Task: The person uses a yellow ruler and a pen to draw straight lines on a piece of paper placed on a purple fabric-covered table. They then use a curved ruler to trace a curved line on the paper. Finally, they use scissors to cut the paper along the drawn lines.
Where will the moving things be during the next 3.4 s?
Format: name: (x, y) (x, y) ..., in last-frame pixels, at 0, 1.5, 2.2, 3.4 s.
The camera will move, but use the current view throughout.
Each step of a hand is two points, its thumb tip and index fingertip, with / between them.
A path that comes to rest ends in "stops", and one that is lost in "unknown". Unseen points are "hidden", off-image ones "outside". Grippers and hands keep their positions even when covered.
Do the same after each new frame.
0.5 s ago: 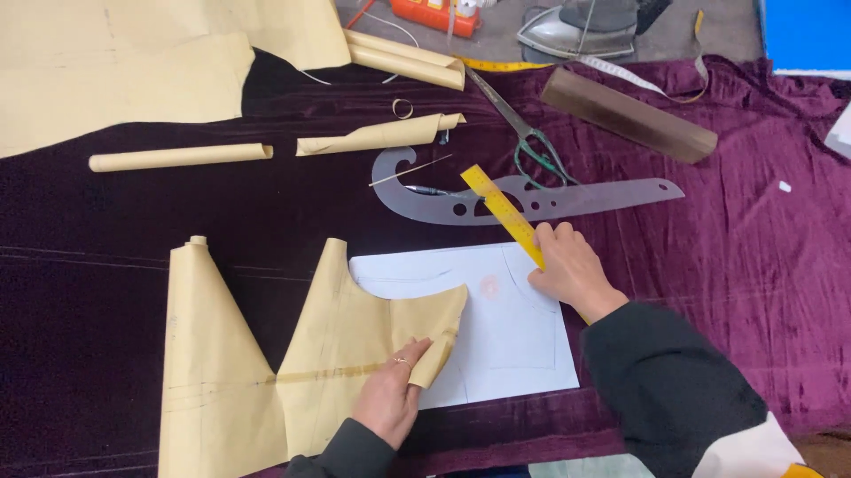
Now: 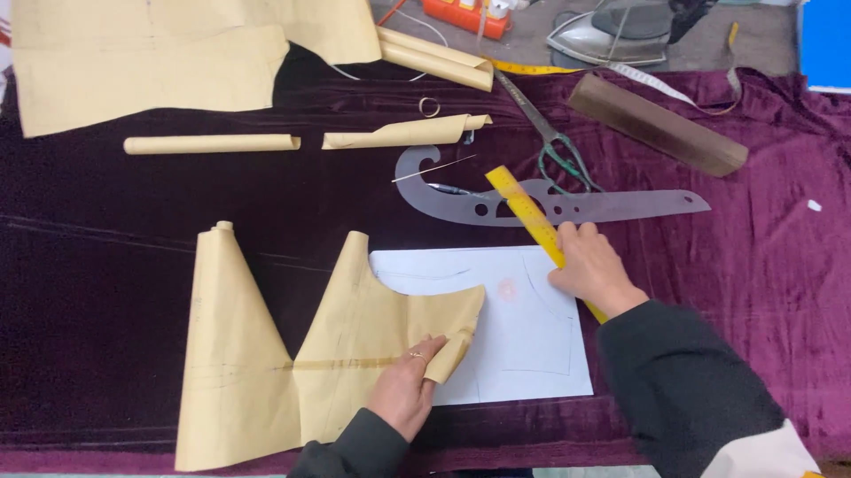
tan paper bodice pattern piece: (319, 348) (609, 204) (507, 308) (515, 308)
yellow straight ruler: (555, 248) (631, 315) stops
left hand: (426, 375)/(444, 337) (522, 208)/(459, 128) (413, 317)/(421, 307) (369, 355)/(369, 363)
right hand: (552, 273)/(559, 245) (629, 337)/(509, 258) (674, 309)/(632, 309) (593, 336)/(600, 310)

